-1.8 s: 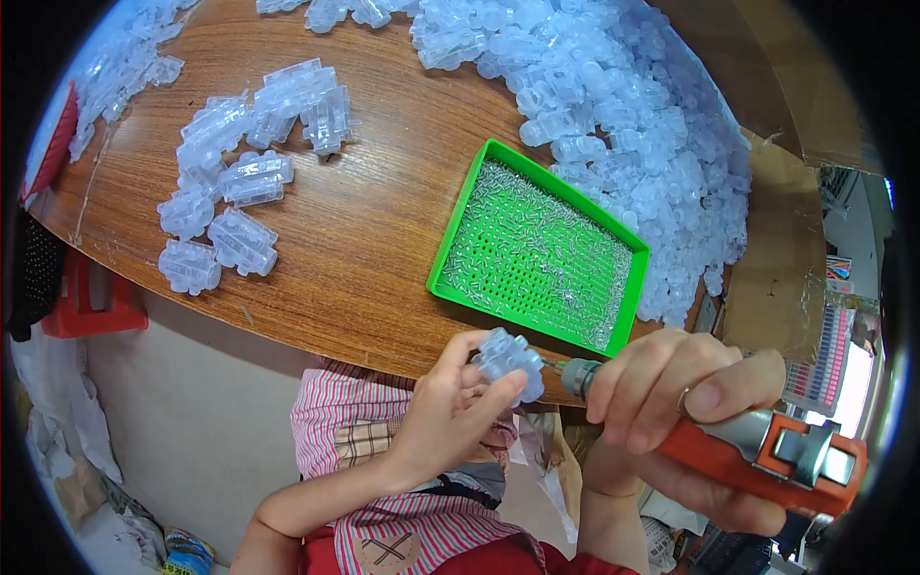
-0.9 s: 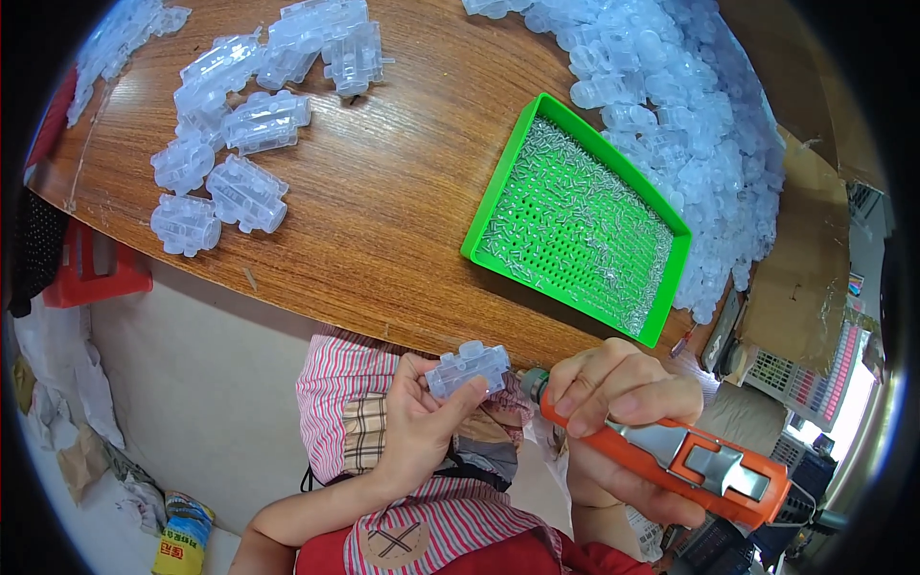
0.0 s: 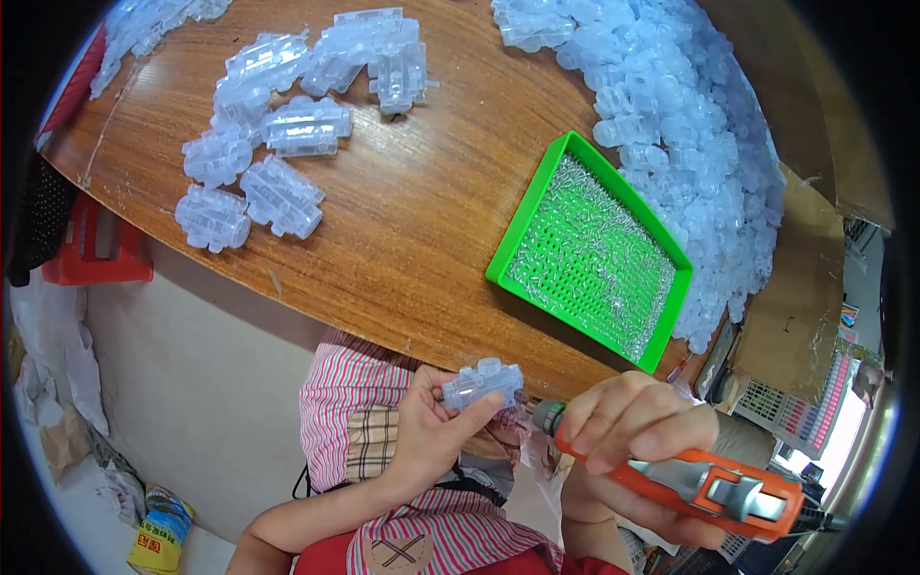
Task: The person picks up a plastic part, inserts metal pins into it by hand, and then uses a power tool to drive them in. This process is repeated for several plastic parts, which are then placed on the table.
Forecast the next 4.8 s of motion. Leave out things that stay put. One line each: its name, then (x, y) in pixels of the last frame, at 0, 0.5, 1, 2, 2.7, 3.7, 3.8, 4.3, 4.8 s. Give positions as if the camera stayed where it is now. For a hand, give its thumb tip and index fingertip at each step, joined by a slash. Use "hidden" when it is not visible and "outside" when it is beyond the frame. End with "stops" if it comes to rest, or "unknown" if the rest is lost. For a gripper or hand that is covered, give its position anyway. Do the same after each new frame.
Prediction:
orange electric screwdriver: (676, 474) (631, 469) (603, 482) (815, 203) stops
translucent plastic part: (482, 385) (485, 384) (479, 384) (618, 375) (621, 422) hidden hidden hidden hidden
translucent plastic part: (400, 76) (400, 76) (400, 76) (400, 76) (400, 76) (400, 76) (400, 76) (400, 76) (457, 328)
left hand: (490, 396)/(466, 380) (490, 397)/(464, 380) (485, 395)/(459, 379) (600, 389)/(603, 315) (615, 428)/(626, 381) unknown
right hand: outside/(622, 449) (638, 560)/(560, 428) outside/(522, 435) (626, 425)/(632, 347) (636, 430)/(617, 402) (589, 415)/(583, 400) (589, 403)/(578, 390) (557, 392)/(538, 379) (485, 345)/(479, 302)

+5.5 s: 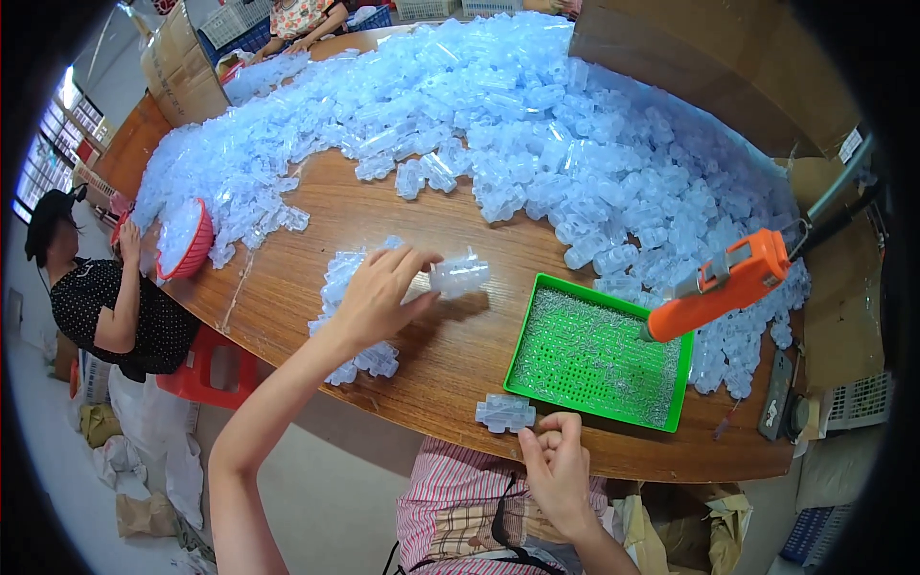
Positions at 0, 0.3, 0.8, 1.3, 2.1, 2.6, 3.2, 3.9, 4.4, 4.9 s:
translucent plastic part: (459, 275) (527, 405) (553, 425) (559, 424) stops
translucent plastic part: (387, 264) (387, 264) (387, 264) (387, 264) (565, 423) (615, 443) (607, 436) stops
translucent plastic part: (345, 269) (345, 269) (345, 269) (345, 269) (345, 269) (345, 269) (345, 269) (354, 274) (623, 444) (651, 444)
left hand: (431, 294)/(436, 262) (484, 421)/(511, 388) (481, 425)/(497, 369) (428, 283)/(400, 239) (574, 440)/(567, 386) (528, 442)/(549, 421) (536, 446)/(545, 418) (362, 296)/(346, 251) (567, 474)/(620, 413) (561, 442)/(606, 434)
right hand: (524, 434)/(543, 423) (549, 421)/(555, 389) (567, 438)/(586, 427) (605, 436)/(616, 428) (542, 464)/(585, 408) (615, 458)/(623, 440) (618, 447)/(638, 435) (649, 440)/(648, 438) (630, 460)/(638, 431) (657, 455)/(668, 447)

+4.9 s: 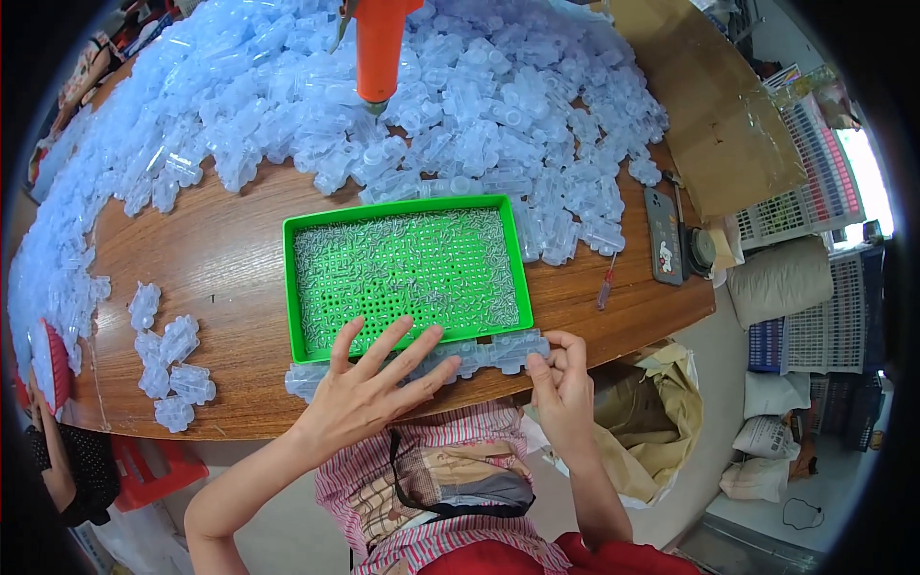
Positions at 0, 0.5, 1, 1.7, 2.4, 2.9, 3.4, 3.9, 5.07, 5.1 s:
handful of small metal pins: hidden hidden hidden hidden (407, 272) (402, 310) (367, 312) (382, 311) (424, 387) (431, 396)
left hand: (409, 388)/(451, 361) (394, 374)/(382, 313) (300, 305)/(285, 266) (320, 307)/(314, 276) (368, 237)/(413, 230) (358, 253)/(395, 215) (332, 273)/(355, 252) (345, 267)/(383, 235) (393, 315)/(450, 307) (401, 330)/(455, 332)
right hand: (533, 357)/(546, 340) (482, 320)/(488, 284) (395, 310)/(386, 247) (417, 299)/(396, 281) (409, 276)/(403, 267) (436, 303)/(419, 287) (435, 304)/(432, 285) (430, 281)/(424, 271) (513, 308)/(516, 306) (537, 306)/(537, 306)

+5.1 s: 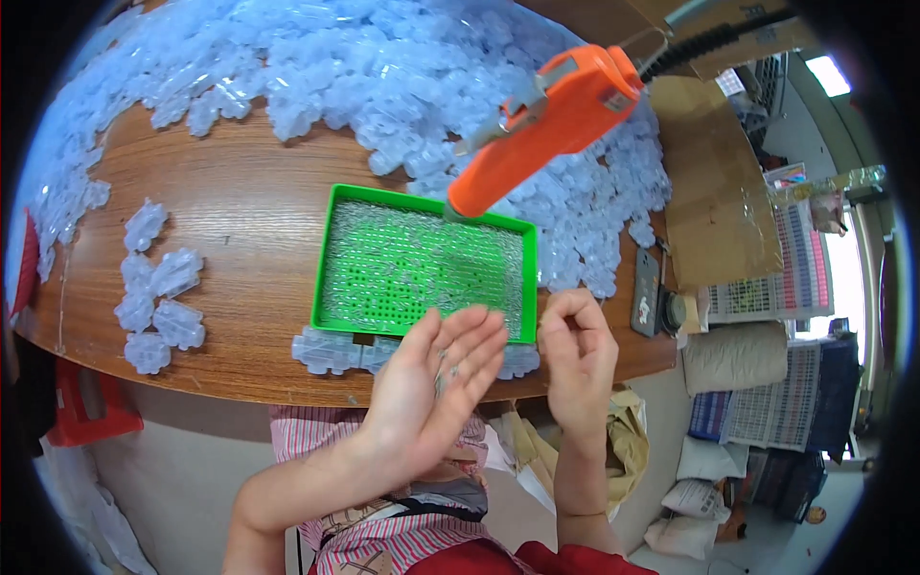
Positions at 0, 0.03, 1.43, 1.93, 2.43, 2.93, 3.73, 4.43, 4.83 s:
handful of small metal pins: (444, 375) (447, 386) (481, 408) (484, 404) (447, 420) (450, 420) (473, 417) (423, 415) (425, 416)
left hand: (431, 302)/(484, 308) (432, 318)/(481, 331) (477, 358)/(518, 357) (474, 354)/(521, 349) (445, 377)/(484, 372) (445, 375)/(486, 372) (465, 363)/(518, 363) (415, 370)/(459, 373) unknown
right hand: (540, 320)/(542, 318) (558, 322)/(558, 322) (541, 393)/(549, 382) (511, 405)/(519, 392) (525, 383)/(533, 377) (516, 381)/(526, 374) (494, 406)/(499, 398) (507, 371)/(522, 368) (503, 374)/(510, 361)

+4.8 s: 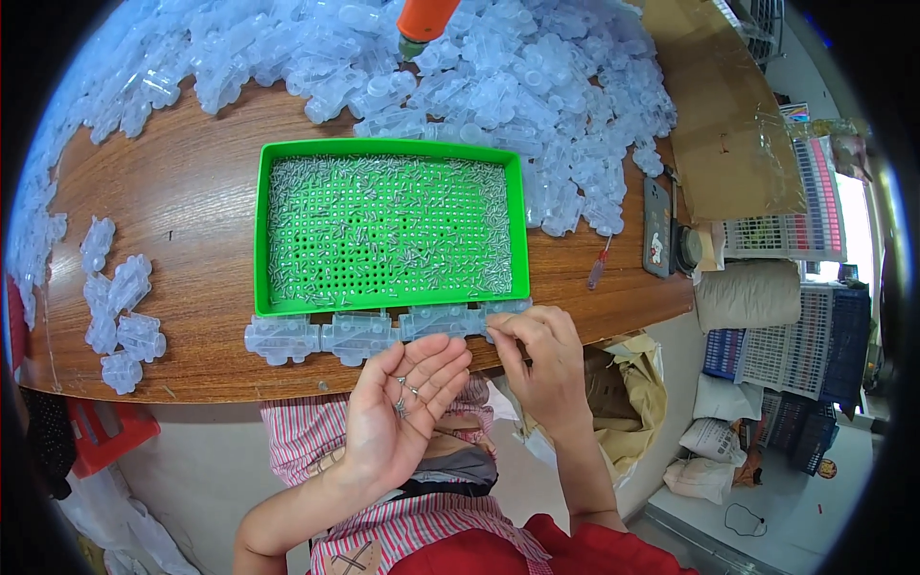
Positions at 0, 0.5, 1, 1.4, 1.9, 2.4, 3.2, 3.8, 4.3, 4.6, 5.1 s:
handful of small metal pins: (406, 396) (410, 397) (430, 393) (423, 411) (403, 413) (401, 407) (421, 412) hidden hidden hidden hidden
right hand: (496, 335)/(501, 322) (500, 341)/(509, 324) (463, 394)/(454, 384) (494, 360)/(501, 346) (481, 333)/(485, 324) (483, 335)/(482, 324) (437, 395)/(437, 383) (471, 377)/(473, 365) (470, 377)/(468, 370) (462, 387)/(471, 371) (465, 344)/(466, 338)

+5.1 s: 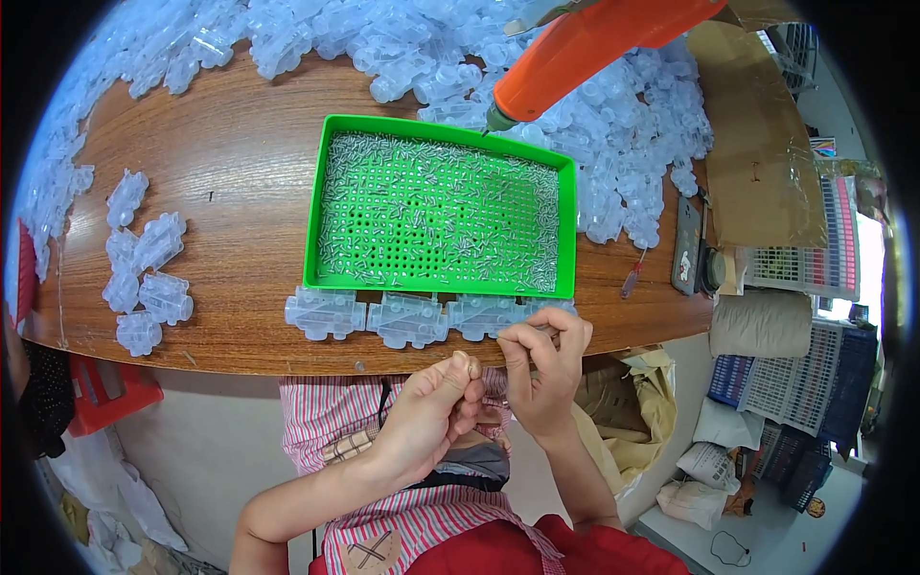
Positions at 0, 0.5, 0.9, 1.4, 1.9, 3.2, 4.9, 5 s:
left hand: (458, 350)/(474, 377) (462, 346)/(477, 376) (472, 349)/(485, 381) (459, 352)/(473, 380) (421, 341)/(458, 359) (362, 351)/(391, 382) (446, 385)/(459, 385) (445, 386)/(459, 387)
right hand: (505, 339)/(507, 333) (495, 339)/(503, 335) (504, 378)/(510, 364) (494, 367)/(498, 357) (476, 331)/(476, 319) (454, 349)/(457, 316) (478, 414)/(468, 385) (478, 416)/(465, 383)

